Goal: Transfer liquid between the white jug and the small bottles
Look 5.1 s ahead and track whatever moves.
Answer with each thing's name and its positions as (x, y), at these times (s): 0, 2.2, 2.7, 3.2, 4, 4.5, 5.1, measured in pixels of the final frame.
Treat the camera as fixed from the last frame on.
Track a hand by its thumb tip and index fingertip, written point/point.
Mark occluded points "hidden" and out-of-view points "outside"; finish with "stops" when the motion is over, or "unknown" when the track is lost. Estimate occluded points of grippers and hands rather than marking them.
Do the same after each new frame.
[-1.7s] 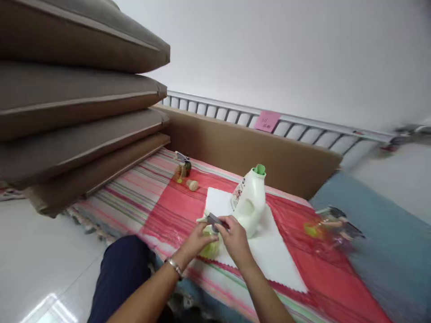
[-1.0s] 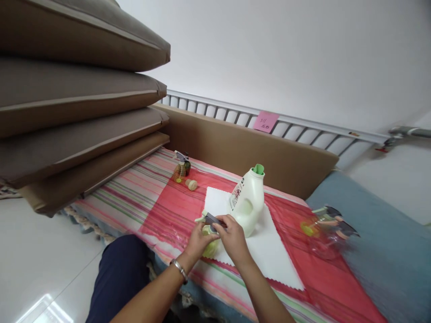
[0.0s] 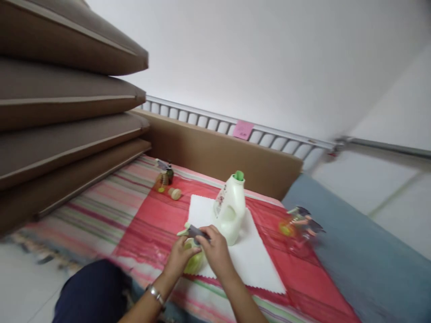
yellow spray bottle with grey trigger head: (194, 258) (314, 259) stops
clear yellow spray bottle body: (161, 183) (161, 183) (161, 183) (161, 183) (165, 184) (191, 230) (187, 227)
grey spray head with dip tube: (162, 165) (162, 165) (162, 165) (162, 165) (168, 165) (192, 206) (186, 207)
left hand: (198, 247)/(197, 236) (194, 265)/(194, 254) (191, 259)/(192, 254) (183, 238)/(181, 241) (174, 207)/(176, 208) (194, 233)/(193, 215) (190, 230)/(190, 214)
right hand: (199, 236)/(195, 234) (351, 224)/(344, 234) unknown

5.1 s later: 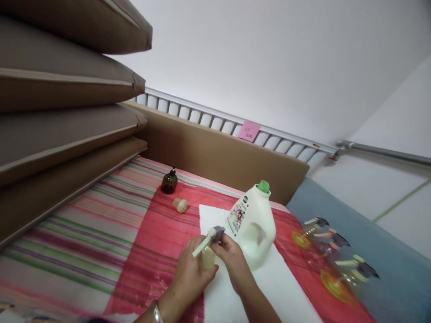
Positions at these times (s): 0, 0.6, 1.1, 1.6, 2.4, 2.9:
clear yellow spray bottle body: (207, 257) (210, 256) (207, 251) (204, 246) (164, 214) (200, 238)
grey spray head with dip tube: (213, 237) (223, 238) (220, 234) (216, 230) (208, 244) hidden
left hand: (213, 263)/(210, 240) (212, 263)/(210, 239) (211, 262)/(207, 236) (208, 258)/(205, 232) (174, 213)/(156, 201) (206, 246)/(196, 223)
right hand: (210, 242)/(209, 235) (209, 243)/(210, 232) (231, 228)/(226, 228) (223, 219)/(219, 214) (212, 238)/(214, 233) (265, 240)/(268, 234)

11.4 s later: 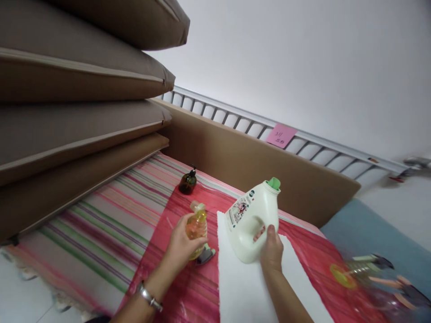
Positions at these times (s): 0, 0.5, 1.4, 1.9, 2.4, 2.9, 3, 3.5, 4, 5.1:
clear yellow spray bottle body: (197, 228) (186, 221) (219, 257) (241, 291) (241, 292) (243, 298) (240, 293) (241, 295) (242, 296) (241, 289)
grey spray head with dip tube: (205, 256) (205, 256) (377, 315) outside outside (278, 286) (273, 282) (268, 281) (267, 281) (259, 279)
left hand: (204, 237)/(196, 215) (196, 225)/(185, 208) (227, 274)/(220, 239) (250, 320)/(242, 271) outside/(242, 271) outside/(245, 276) outside/(244, 274) outside/(245, 275) outside/(245, 277) (260, 317)/(248, 270)
right hand: (269, 224)/(261, 231) (235, 264)/(232, 250) (368, 309)/(356, 289) outside outside/(379, 310) (272, 287)/(265, 279) (269, 285)/(264, 280) (264, 282)/(262, 286) (264, 282)/(262, 287) (257, 284)/(256, 288)

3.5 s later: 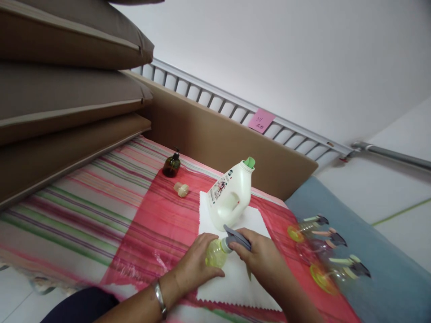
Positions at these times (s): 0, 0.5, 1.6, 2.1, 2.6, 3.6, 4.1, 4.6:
grey spray head with dip tube: (236, 240) (236, 239) (229, 239) (225, 236) (227, 237) (227, 238) (227, 238) (229, 241)
left hand: (224, 277)/(219, 238) (223, 277)/(220, 240) (229, 266)/(222, 234) (223, 253)/(222, 235) (220, 250)/(220, 236) (223, 252)/(224, 238) (229, 264)/(226, 241) (218, 269)/(221, 239)
right hand: (233, 240)/(232, 244) (233, 241)/(232, 245) (228, 242)/(227, 246) (227, 244)/(227, 246) (225, 248)/(225, 247) (226, 247)/(227, 248) (226, 244)/(224, 246) (245, 236)/(226, 223)

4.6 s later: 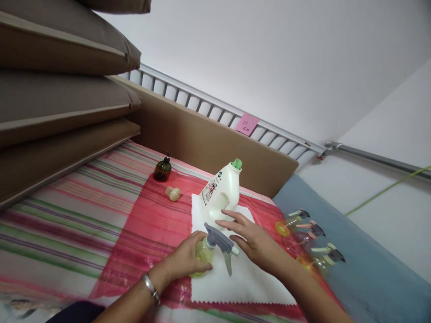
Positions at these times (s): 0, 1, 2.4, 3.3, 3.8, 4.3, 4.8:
clear yellow spray bottle body: (203, 255) (347, 295) (340, 293) hidden hidden hidden hidden
grey spray head with dip tube: (220, 240) (380, 282) (364, 281) hidden hidden hidden hidden
dark green pump bottle: (162, 170) (162, 170) (162, 170) (162, 170) (162, 170) (162, 172) (194, 206)
left hand: (211, 269)/(213, 239) (202, 249)/(202, 238) (201, 247)/(201, 236) (206, 251)/(205, 238) (207, 249)/(206, 232) unknown
right hand: (235, 235)/(217, 223) (378, 285)/(385, 289) (360, 281)/(365, 281) unknown

